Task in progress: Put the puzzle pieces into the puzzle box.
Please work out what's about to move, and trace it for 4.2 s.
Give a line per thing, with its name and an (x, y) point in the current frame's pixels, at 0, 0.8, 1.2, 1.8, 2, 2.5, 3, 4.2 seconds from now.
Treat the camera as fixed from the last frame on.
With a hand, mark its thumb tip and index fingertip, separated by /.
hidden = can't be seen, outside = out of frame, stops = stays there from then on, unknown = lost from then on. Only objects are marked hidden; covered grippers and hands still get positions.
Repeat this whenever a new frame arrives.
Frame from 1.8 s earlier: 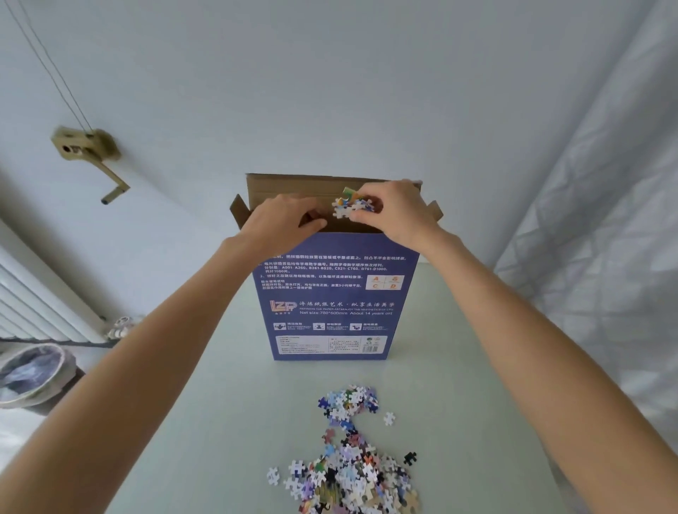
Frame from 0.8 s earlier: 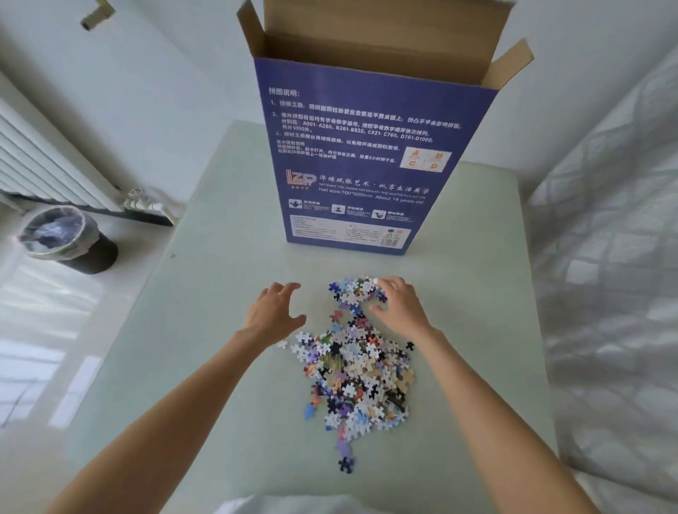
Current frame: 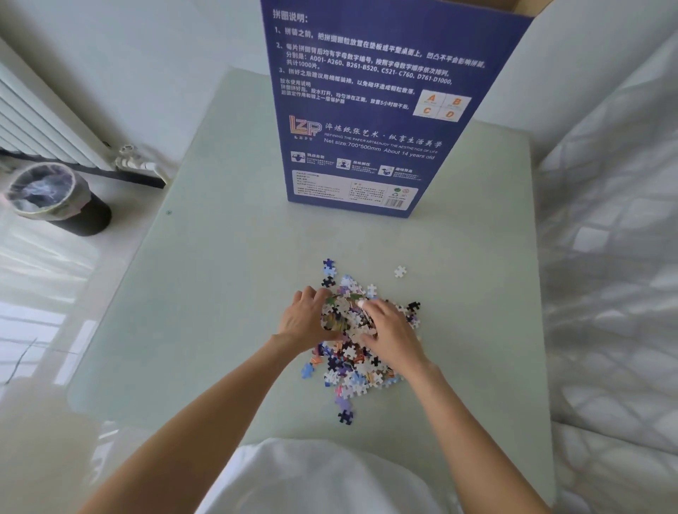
handful of puzzle pieces: hidden (332, 313) (320, 306) (319, 315) (318, 315) (313, 303) (367, 40) hidden
handful of puzzle pieces: hidden (362, 312) (369, 313) (352, 316) (359, 313) (384, 312) (464, 145) outside
left hand: (347, 335)/(333, 291) (340, 324)/(336, 303) (328, 313)/(329, 296) (322, 320)/(323, 301) (322, 320)/(324, 302) (319, 306)/(320, 291) (368, 51)/(376, 6) outside
right hand: (357, 331)/(358, 297) (353, 317)/(361, 301) (361, 317)/(366, 307) (341, 323)/(356, 303) (351, 314)/(359, 304) (373, 312)/(377, 299) (448, 151)/(453, 129) outside

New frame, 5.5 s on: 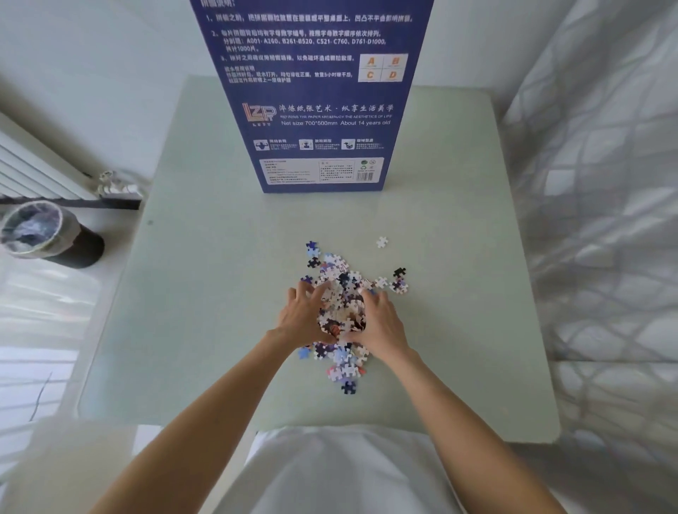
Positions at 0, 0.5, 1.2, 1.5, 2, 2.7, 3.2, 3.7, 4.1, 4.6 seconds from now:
handful of puzzle pieces: hidden (316, 304) (298, 279) (288, 230) outside hidden hidden hidden hidden hidden
handful of puzzle pieces: hidden (366, 298) (377, 286) (387, 171) outside hidden hidden hidden hidden hidden
left hand: (336, 339)/(330, 279) (323, 313)/(318, 287) (305, 277)/(303, 276) (298, 232)/(299, 226) outside outside (306, 162)/(315, 153) (337, 319)/(332, 270) (329, 315)/(321, 283) (332, 302)/(327, 285)
right hand: (341, 335)/(361, 294) (361, 301)/(367, 284) (371, 288)/(370, 278) (379, 182)/(375, 168) outside outside (380, 203)/(371, 193) (344, 315)/(359, 277) (336, 320)/(348, 291) (346, 303)/(353, 288)

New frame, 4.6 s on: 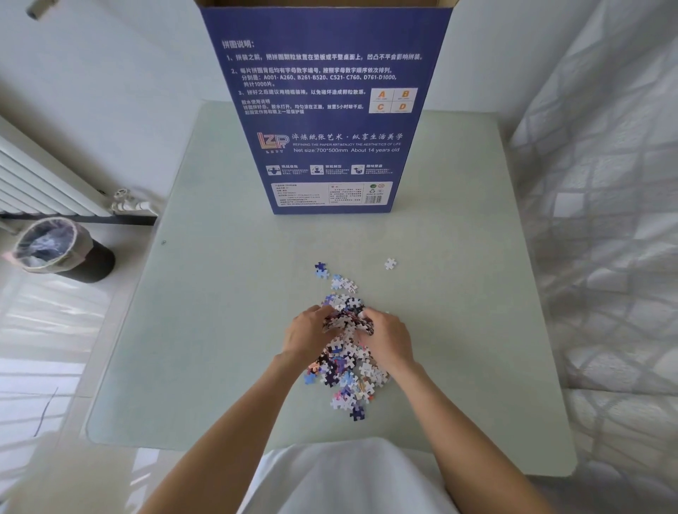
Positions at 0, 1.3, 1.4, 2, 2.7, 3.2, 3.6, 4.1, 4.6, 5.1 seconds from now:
pile of puzzle pieces: (347, 360) (347, 360) (347, 360) (347, 360) (347, 360) (341, 348) (345, 359) (346, 359) (336, 359) (330, 367)
handful of puzzle pieces: (335, 321) outside outside hidden hidden hidden hidden hidden hidden hidden
handful of puzzle pieces: (362, 323) (395, 224) (402, 175) outside hidden hidden hidden hidden hidden hidden
left hand: (341, 325)/(336, 307) outside outside outside (321, 195)/(330, 187) (344, 297)/(341, 274) (337, 363)/(334, 308) (338, 350)/(330, 314) (339, 352)/(331, 321) (333, 340)/(331, 324)
right hand: (354, 326)/(361, 310) (392, 234)/(390, 223) (397, 186)/(395, 173) outside (383, 209)/(374, 205) (345, 329)/(348, 297) (361, 371)/(375, 309) (350, 351)/(353, 306) (344, 350)/(349, 320) (340, 345)/(346, 328)

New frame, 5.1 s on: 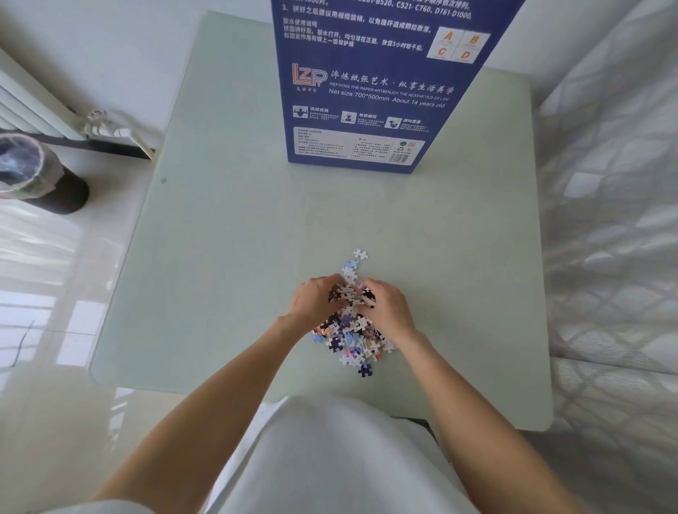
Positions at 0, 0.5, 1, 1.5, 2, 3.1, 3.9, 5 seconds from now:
pile of puzzle pieces: (351, 334) (351, 334) (351, 334) (351, 334) (351, 334) (351, 334) (342, 315) (343, 321)
handful of puzzle pieces: (338, 294) (322, 281) (357, 18) outside outside hidden hidden hidden
handful of puzzle pieces: (363, 297) (374, 284) (434, 126) outside outside hidden hidden hidden
left hand: (347, 300)/(345, 284) (328, 284)/(327, 273) (356, 27)/outside outside outside (338, 301)/(336, 256) (326, 326)/(331, 294) (327, 311)/(327, 291)
right hand: (353, 305)/(360, 289) (363, 286)/(372, 272) (414, 137)/(416, 120) outside outside (381, 313)/(399, 274) (335, 325)/(354, 298) (337, 316)/(344, 298)

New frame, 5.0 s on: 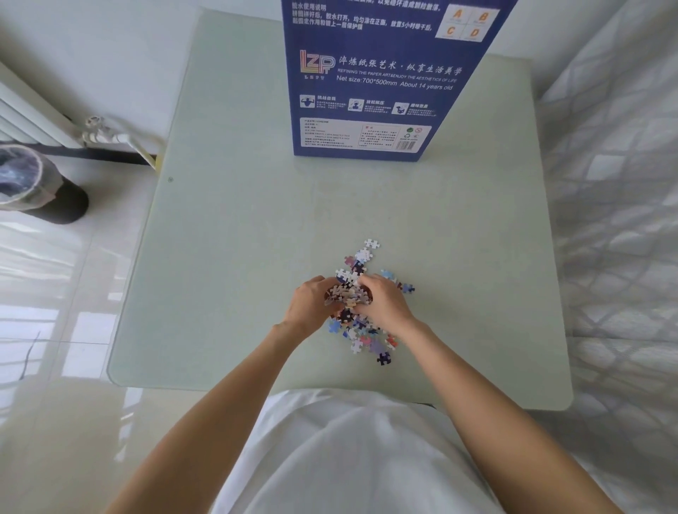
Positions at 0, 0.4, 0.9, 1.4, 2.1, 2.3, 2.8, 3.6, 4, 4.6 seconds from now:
pile of puzzle pieces: (357, 313) (361, 287) (361, 287) (361, 287) (361, 287) (361, 287) (361, 287) (361, 287) (355, 307) (360, 312)
handful of puzzle pieces: (336, 294) (327, 289) (320, 281) (336, 203) outside outside hidden hidden hidden hidden
handful of puzzle pieces: (360, 295) (368, 290) (374, 288) (407, 210) outside outside hidden hidden hidden hidden
left hand: (342, 302)/(340, 282) (337, 295)/(333, 286) (328, 285)/(325, 280) (350, 202)/(347, 196) outside outside outside (355, 287)/(349, 239) (350, 325)/(352, 270) (355, 319)/(349, 275)
right hand: (351, 306)/(357, 288) (358, 301)/(369, 291) (371, 294)/(373, 276) (397, 216)/(401, 206) outside outside outside (406, 296)/(418, 269) (354, 333)/(369, 285) (356, 314)/(352, 263)

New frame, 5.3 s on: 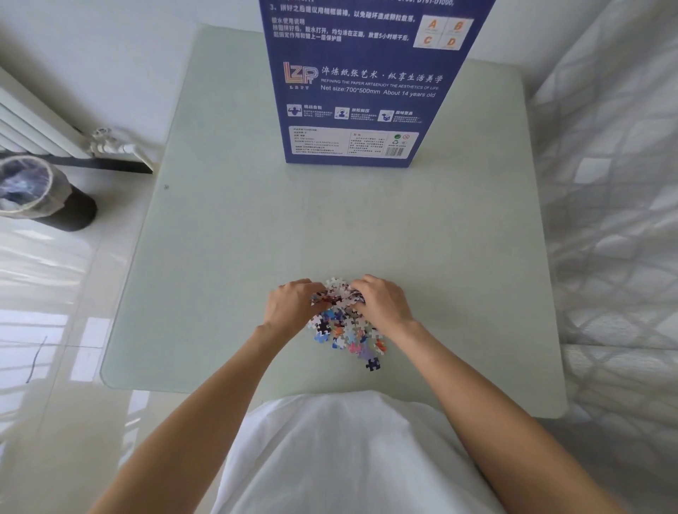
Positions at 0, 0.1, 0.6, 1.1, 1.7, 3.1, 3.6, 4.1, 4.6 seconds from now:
pile of puzzle pieces: (345, 326) (345, 326) (345, 326) (345, 326) (345, 326) (345, 326) (343, 319) (337, 314) (334, 318)
handful of puzzle pieces: (322, 298) (316, 294) (312, 285) (324, 249) outside hidden hidden hidden hidden
handful of puzzle pieces: (354, 297) (356, 293) (370, 289) (376, 235) outside hidden hidden hidden hidden
left hand: (331, 298)/(326, 287) (329, 294)/(321, 286) (320, 289)/(323, 282) (319, 252)/(324, 245) outside (331, 237)/(335, 221) (335, 339)/(345, 280) (336, 320)/(338, 290) (327, 306)/(330, 297)
right hand: (357, 298)/(350, 283) (355, 294)/(352, 283) (359, 292)/(364, 275) (365, 238)/(368, 228) outside (381, 248)/(375, 239) (346, 336)/(359, 290) (340, 341)/(344, 284) (338, 321)/(344, 296)

